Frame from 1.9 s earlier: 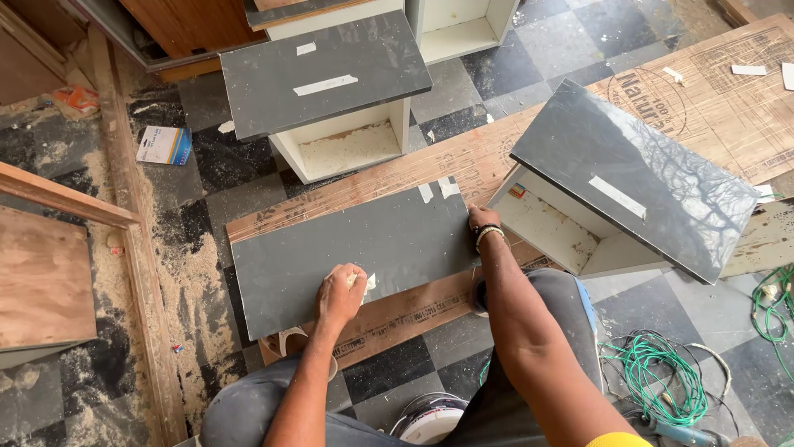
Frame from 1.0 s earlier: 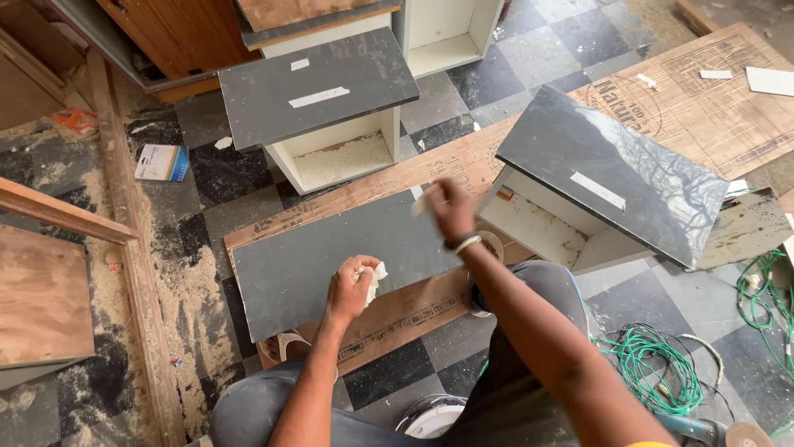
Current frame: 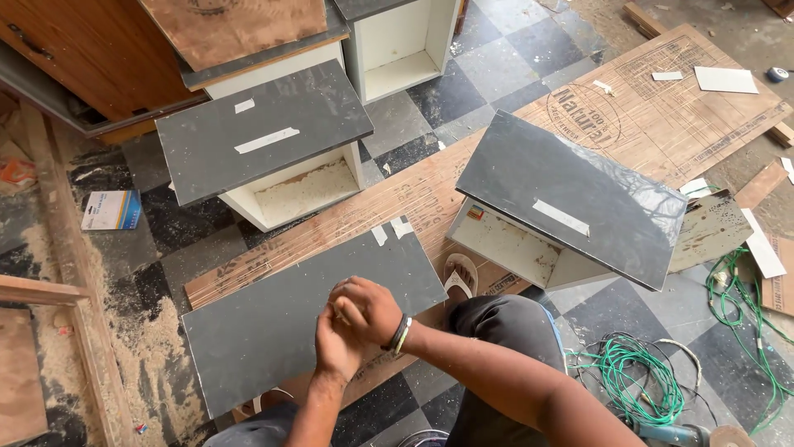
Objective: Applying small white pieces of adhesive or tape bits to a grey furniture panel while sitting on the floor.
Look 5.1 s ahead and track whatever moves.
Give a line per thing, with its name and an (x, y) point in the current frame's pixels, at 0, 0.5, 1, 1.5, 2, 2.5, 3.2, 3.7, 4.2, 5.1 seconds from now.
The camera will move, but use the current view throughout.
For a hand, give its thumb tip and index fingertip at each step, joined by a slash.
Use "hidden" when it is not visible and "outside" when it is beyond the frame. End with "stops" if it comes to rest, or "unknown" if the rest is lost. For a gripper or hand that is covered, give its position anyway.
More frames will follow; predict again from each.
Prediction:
crumpled ball of masking tape: (340, 310) (340, 348) (354, 327) (345, 322) (350, 314) (345, 309) (329, 300) (426, 192) (475, 176) (370, 290)
left hand: (330, 302)/(351, 291) (285, 307)/(328, 284) (378, 325)/(373, 298) (335, 293)/(352, 292) (324, 308)/(370, 287) (358, 305)/(321, 270) (338, 289)/(335, 285) (440, 186)/(425, 186) (511, 188)/(488, 134) (371, 267)/(368, 280)
right hand: (339, 306)/(333, 297) (331, 327)/(329, 337) (359, 279)/(353, 269) (344, 301)/(331, 282) (343, 302)/(340, 288) (356, 283)/(336, 288) (331, 270)/(318, 275) (444, 178)/(419, 170) (509, 184)/(470, 162) (417, 212)/(391, 205)

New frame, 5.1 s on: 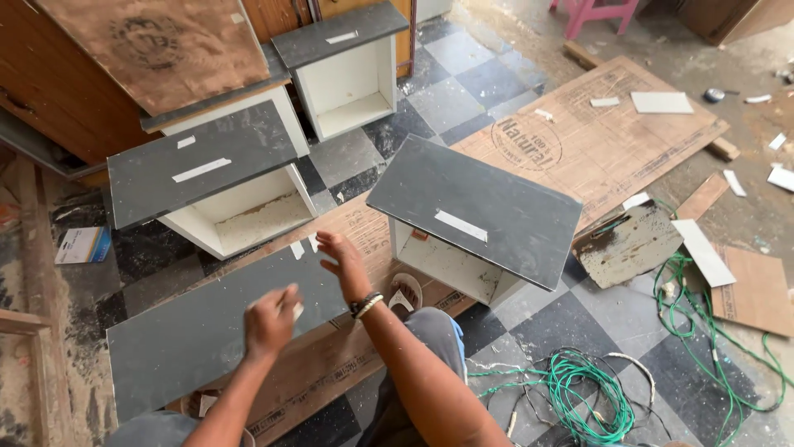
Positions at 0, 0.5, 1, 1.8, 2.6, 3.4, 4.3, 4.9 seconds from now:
crumpled ball of masking tape: (295, 309) (285, 379) (297, 369) (295, 373) (305, 348) (304, 360) (328, 362) (329, 359)
small white tape piece: (336, 252) (336, 252) (336, 252) (336, 252) (336, 252) hidden (361, 255) (351, 255)
left hand: (293, 287)/(297, 301) (270, 351)/(286, 366) (292, 342)/(298, 365) (281, 340)/(307, 370) (297, 348)/(302, 326) (320, 347)/(319, 351) (345, 354)/(334, 366) (347, 354)/(334, 359)
right hand: (336, 235)/(320, 231) (380, 297)/(337, 293) (450, 384)/(441, 397) (318, 322)/(314, 300) (314, 360)/(303, 326) (347, 281)/(348, 269) (373, 256)/(377, 250) (356, 255)/(361, 250)

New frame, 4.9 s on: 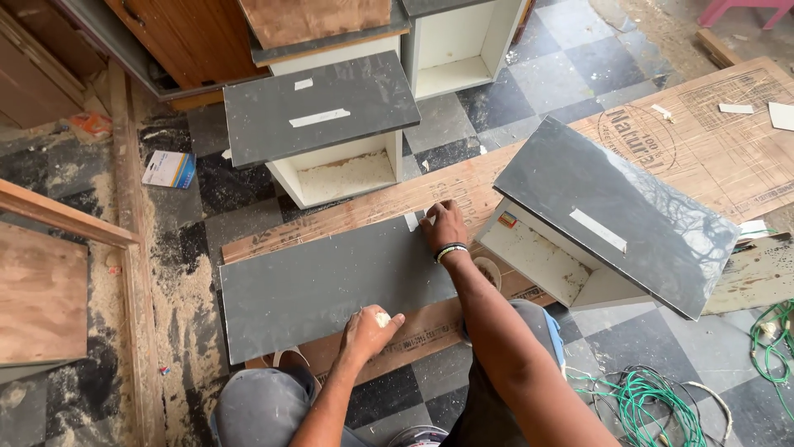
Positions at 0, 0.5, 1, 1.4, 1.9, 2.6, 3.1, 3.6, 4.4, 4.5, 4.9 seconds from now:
crumpled ball of masking tape: (382, 319) (381, 318) (381, 316) (381, 315) (380, 312) (360, 301) (372, 282) (353, 323) (348, 318) (350, 320) (352, 312)
small white tape piece: (432, 220) (436, 209) (444, 210) (451, 210) (455, 220) hidden hidden hidden hidden hidden hidden
left hand: (402, 318)/(385, 320) (402, 317)/(385, 320) (400, 315)/(384, 317) (401, 315)/(385, 316) (401, 312)/(385, 314) (331, 278)/(366, 279) (326, 285)/(370, 272) (321, 289)/(363, 287) (330, 283)/(348, 303) (331, 282)/(350, 305) (327, 286)/(356, 296)
right hand: (423, 221)/(429, 216) (435, 212)/(440, 211) (465, 207)/(458, 210) (433, 214)/(445, 216) (463, 221)/(459, 225) (369, 299)/(366, 281) (376, 291)/(375, 266) (358, 308)/(348, 302) (365, 294)/(368, 290) stops

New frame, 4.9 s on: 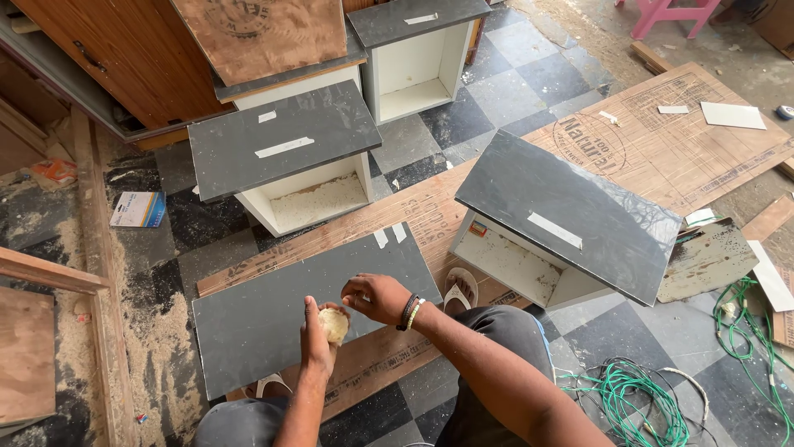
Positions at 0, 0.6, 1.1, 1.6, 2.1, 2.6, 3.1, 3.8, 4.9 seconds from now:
crumpled ball of masking tape: (333, 324) (342, 309) (347, 317) stops
short white tape strip: (399, 232) (399, 232) (399, 232) (399, 232) (399, 232) (399, 232) (399, 232) (406, 219) (417, 213)
left hand: (305, 300)/(336, 308) (328, 293)/(349, 301) (346, 302)/(354, 305) (348, 304)/(353, 306) (350, 301)/(353, 305) (351, 301)/(354, 304) (352, 299)/(354, 302) (352, 298)/(355, 301) (348, 303)/(350, 306)
right hand: (345, 300)/(347, 297) (380, 253)/(380, 250) (396, 247)/(399, 229) (408, 231)/(410, 230) (410, 233)/(412, 234) (411, 232)/(416, 226) (412, 228)/(413, 231) (408, 230)/(411, 229) (414, 210)/(421, 209)

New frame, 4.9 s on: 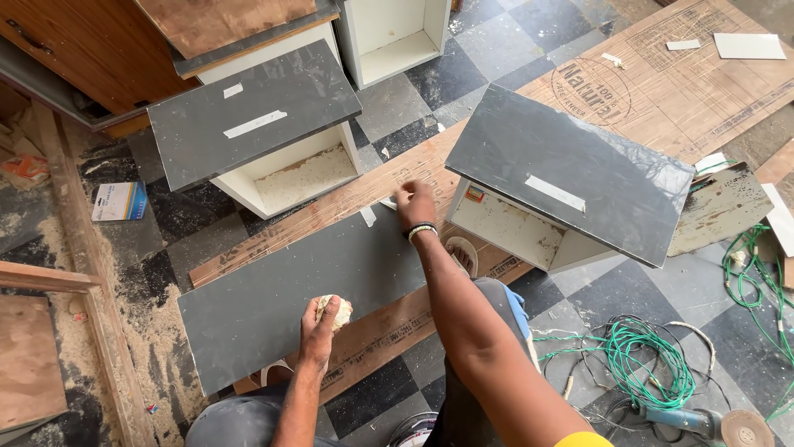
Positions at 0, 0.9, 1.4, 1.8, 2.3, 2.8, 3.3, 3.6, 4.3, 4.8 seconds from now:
crumpled ball of masking tape: (334, 312) (337, 309) (334, 309) (337, 310) (340, 309) (340, 309) (324, 295) (331, 312) (317, 306) (323, 310)
short white tape strip: (390, 204) (397, 195) (403, 190) (397, 194) (405, 193) (418, 207) (405, 183) (340, 291) (331, 287) (326, 284)
left hand: (333, 299)/(338, 300) (338, 297)/(341, 298) (336, 297)/(339, 298) (340, 298)/(342, 299) (343, 297)/(344, 300) (346, 298)/(346, 301) (321, 289)/(323, 279) (325, 305)/(335, 281) (297, 294)/(320, 290) (310, 302)/(325, 295)
right hand: (396, 191)/(404, 189) (396, 189)/(400, 191) (399, 186)/(402, 188) (392, 196)/(400, 193) (403, 190)/(409, 196) (417, 202)/(417, 203) (400, 178)/(397, 172) (339, 299)/(329, 276) (327, 298)/(334, 290) (338, 289)/(336, 281)

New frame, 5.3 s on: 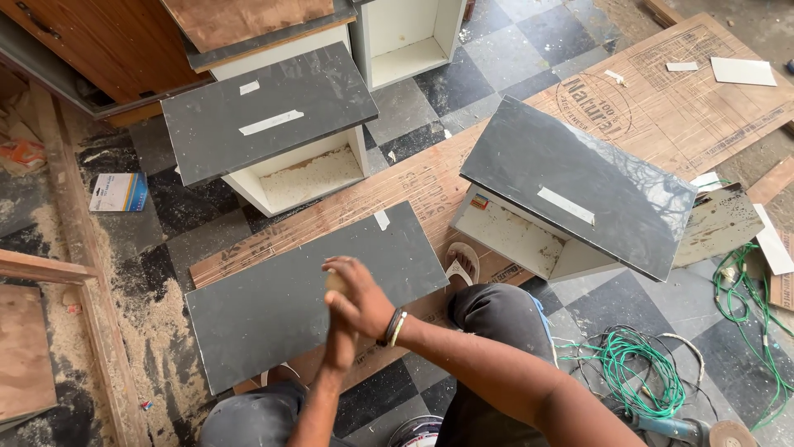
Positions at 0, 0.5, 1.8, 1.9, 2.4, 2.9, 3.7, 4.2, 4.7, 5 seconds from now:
crumpled ball of masking tape: (336, 287) (338, 332) (336, 294) (337, 298) (351, 314) (342, 296) (331, 291) (351, 301) (344, 308) (344, 299)
left hand: (333, 300)/(356, 278) (288, 299)/(323, 277) (320, 289)/(335, 286) (323, 291)/(316, 276) (345, 301)/(372, 309) (336, 302)/(358, 304) (318, 306)/(350, 289) (357, 314)/(361, 291) (363, 303)/(359, 291) (358, 279)/(355, 285)
right hand: (325, 298)/(328, 265) (326, 306)/(329, 323) (332, 290)/(321, 276) (330, 282)/(322, 267) (333, 289)/(325, 286) (326, 304)/(326, 301) (331, 284)/(320, 270) (348, 264)/(333, 278) (362, 268)/(357, 263) (397, 238)/(397, 230)

